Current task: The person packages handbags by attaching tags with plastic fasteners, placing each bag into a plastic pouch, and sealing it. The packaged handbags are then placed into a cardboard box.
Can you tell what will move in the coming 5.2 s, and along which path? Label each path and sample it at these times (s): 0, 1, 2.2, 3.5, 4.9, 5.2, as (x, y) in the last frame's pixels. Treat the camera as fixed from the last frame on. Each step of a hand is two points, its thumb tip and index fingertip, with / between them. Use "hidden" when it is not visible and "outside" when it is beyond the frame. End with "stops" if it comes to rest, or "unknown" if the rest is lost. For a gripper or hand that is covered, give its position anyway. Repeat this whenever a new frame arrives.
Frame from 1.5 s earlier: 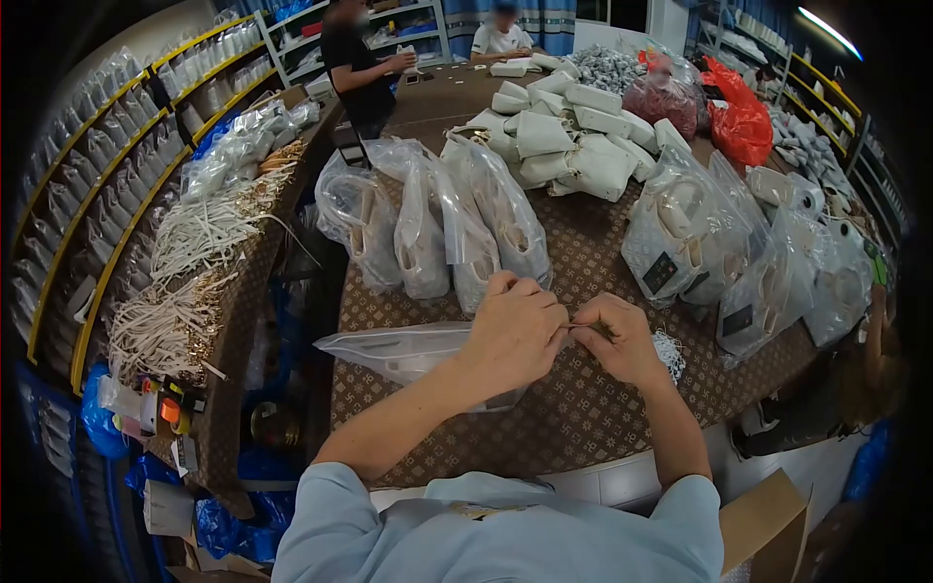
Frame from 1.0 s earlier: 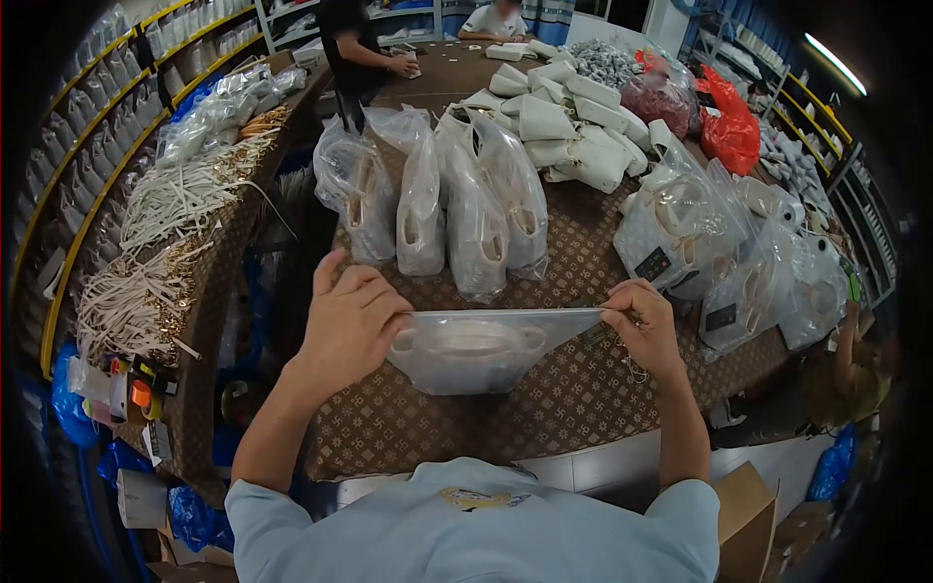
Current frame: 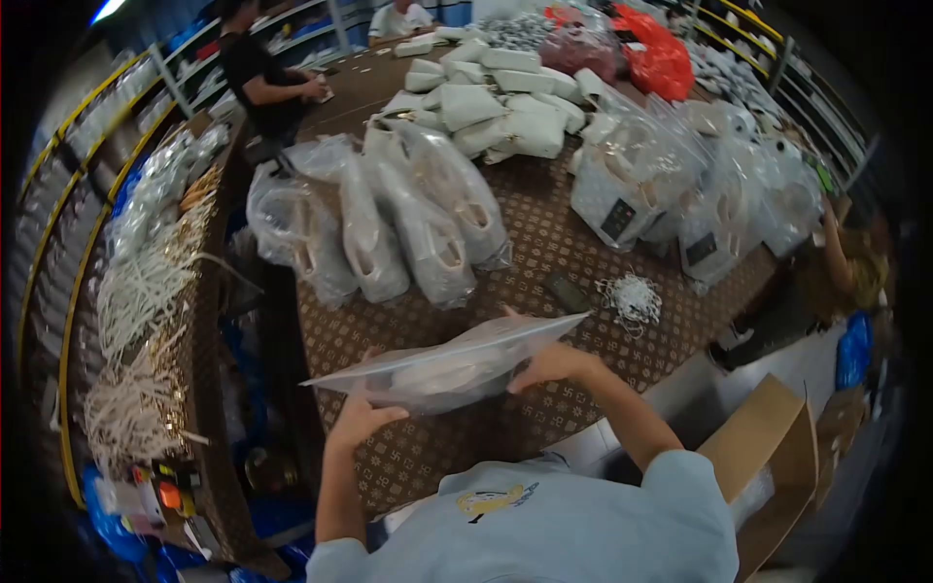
white handbag in clear plastic pouch: (449, 370) (763, 256) (748, 242) stops
white handbag in clear plastic pouch: (432, 245) (432, 245) (419, 300) (439, 369) stops
left hand: (405, 410)/(377, 358) (467, 393)/(456, 382) (370, 302)/(364, 289) (334, 352)/(331, 343) (467, 402)/(471, 414) (452, 461)/(447, 457)
right hand: (510, 381)/(508, 310) (759, 271)/(767, 275) (448, 186)/(480, 138) (473, 332)/(475, 319) (448, 262)/(458, 259) (457, 269)/(464, 263)

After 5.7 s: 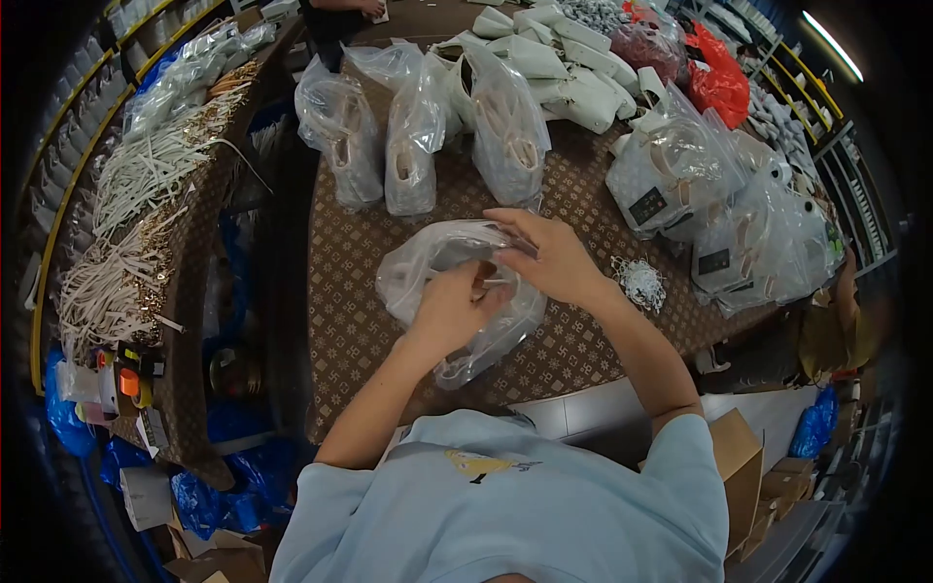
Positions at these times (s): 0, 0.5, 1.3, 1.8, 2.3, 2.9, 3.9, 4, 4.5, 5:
white handbag in clear plastic pouch: (452, 291) (458, 284) (447, 302) (449, 290) (469, 305) stops
dark green card tag: hidden hidden (582, 257) (582, 257) (582, 257) (580, 252) (570, 345) (570, 349) (555, 367) (561, 363)
left hand: (502, 294)/(488, 280) (496, 314)/(496, 304) (481, 334)/(487, 300) (511, 307)/(511, 302) (499, 363)/(489, 336) (560, 396)/(556, 381) (567, 337)/(571, 334) (571, 336)/(572, 340) (548, 349)/(551, 349) (548, 340)/(558, 339)
right hand: (500, 256)/(492, 212) (530, 249)/(523, 218) (532, 332)/(518, 307) (532, 327)/(520, 305) (612, 295)/(617, 289) (579, 274)/(600, 263) (573, 375)/(574, 355) (583, 363)/(582, 349) (611, 307)/(617, 307) (573, 401)/(572, 400)

